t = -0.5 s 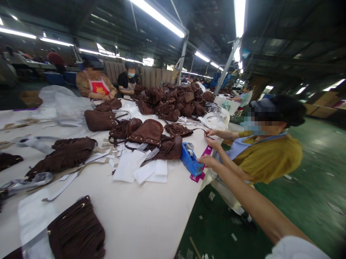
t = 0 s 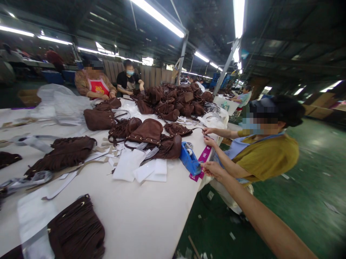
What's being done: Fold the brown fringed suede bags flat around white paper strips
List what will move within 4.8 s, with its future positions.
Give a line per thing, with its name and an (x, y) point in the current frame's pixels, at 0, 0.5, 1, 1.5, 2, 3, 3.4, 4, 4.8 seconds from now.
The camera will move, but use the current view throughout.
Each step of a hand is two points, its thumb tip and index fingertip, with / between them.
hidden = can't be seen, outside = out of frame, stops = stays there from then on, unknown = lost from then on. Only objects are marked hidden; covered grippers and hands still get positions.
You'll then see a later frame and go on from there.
right hand: (200, 162)/(202, 166) (155, 193)/(158, 192) outside outside outside (7, 258)/(22, 234) outside/(38, 238) outside/(37, 243) outside/(34, 245)

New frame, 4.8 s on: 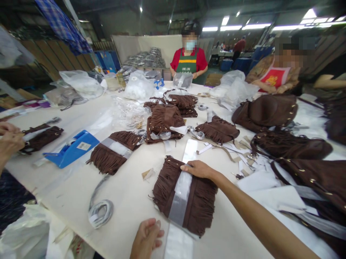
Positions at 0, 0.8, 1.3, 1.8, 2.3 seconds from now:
brown fringed suede bag with white paper band: (184, 194) (162, 211) (147, 194) (125, 161) (111, 146)
left hand: (160, 220)/(156, 221) (136, 215)/(147, 200) (113, 185)/(131, 182) (106, 152)/(110, 155) (104, 137)/(104, 137)
right hand: (182, 167)/(189, 172) (181, 194)/(171, 182) (162, 181)/(159, 173) (139, 154)/(140, 153) (115, 146)/(119, 145)

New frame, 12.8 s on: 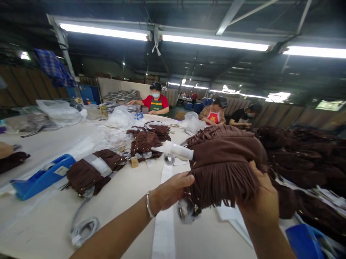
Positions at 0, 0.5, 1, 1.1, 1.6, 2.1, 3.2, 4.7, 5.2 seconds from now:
brown fringed suede bag: (226, 165) (223, 204) (161, 201) (159, 201) (160, 203) (164, 192) (163, 193) (164, 188) (166, 189)
left hand: (194, 178)/(205, 177) (195, 178)/(201, 173) (151, 183)/(157, 176) (152, 182)/(157, 175) (153, 181)/(155, 177) (151, 178)/(158, 176) (143, 201)/(141, 195) (154, 187)/(153, 183) (154, 188)/(153, 182)
right hand: (254, 165)/(251, 156) (223, 230)/(224, 219) (169, 218)/(166, 226) (177, 191)/(175, 188) (174, 180)/(173, 181) (176, 176)/(176, 179) (178, 191)/(178, 184) (176, 190)/(178, 179) (179, 194)/(181, 194)

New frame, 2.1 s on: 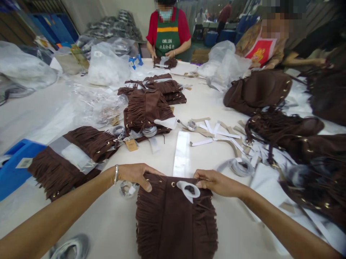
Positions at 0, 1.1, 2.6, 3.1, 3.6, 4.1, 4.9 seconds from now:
brown fringed suede bag: (176, 219) (175, 222) (176, 217) (179, 210) (178, 205) (179, 204) (178, 209)
left hand: (151, 194)/(165, 178) (137, 243)/(135, 224) (155, 222)/(154, 202) (158, 214)/(156, 194) (162, 218)/(158, 212) (167, 218)/(163, 217) (167, 220)/(164, 206)
right hand: (198, 186)/(197, 186) (206, 225)/(203, 205) (202, 233)/(208, 210) (207, 229)/(209, 222) (206, 219)/(207, 217) (206, 220)/(204, 219) (195, 216)/(193, 216)

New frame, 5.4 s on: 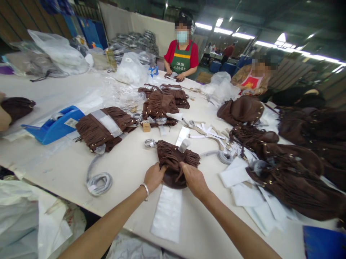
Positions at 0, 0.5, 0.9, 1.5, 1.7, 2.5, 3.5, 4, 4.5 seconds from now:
left hand: (167, 165)/(164, 168) (167, 173)/(165, 168) (164, 170)/(163, 170) (167, 172)/(163, 170) (164, 174)/(162, 170) (163, 166)/(160, 168) (157, 173)/(158, 169) (157, 173)/(158, 172) (159, 169)/(161, 169)
right hand: (185, 172)/(178, 165) (181, 180)/(174, 170) (176, 189)/(173, 173) (174, 193)/(172, 174) (173, 166)/(169, 163) (159, 143)/(161, 141) (166, 138)/(168, 141) stops

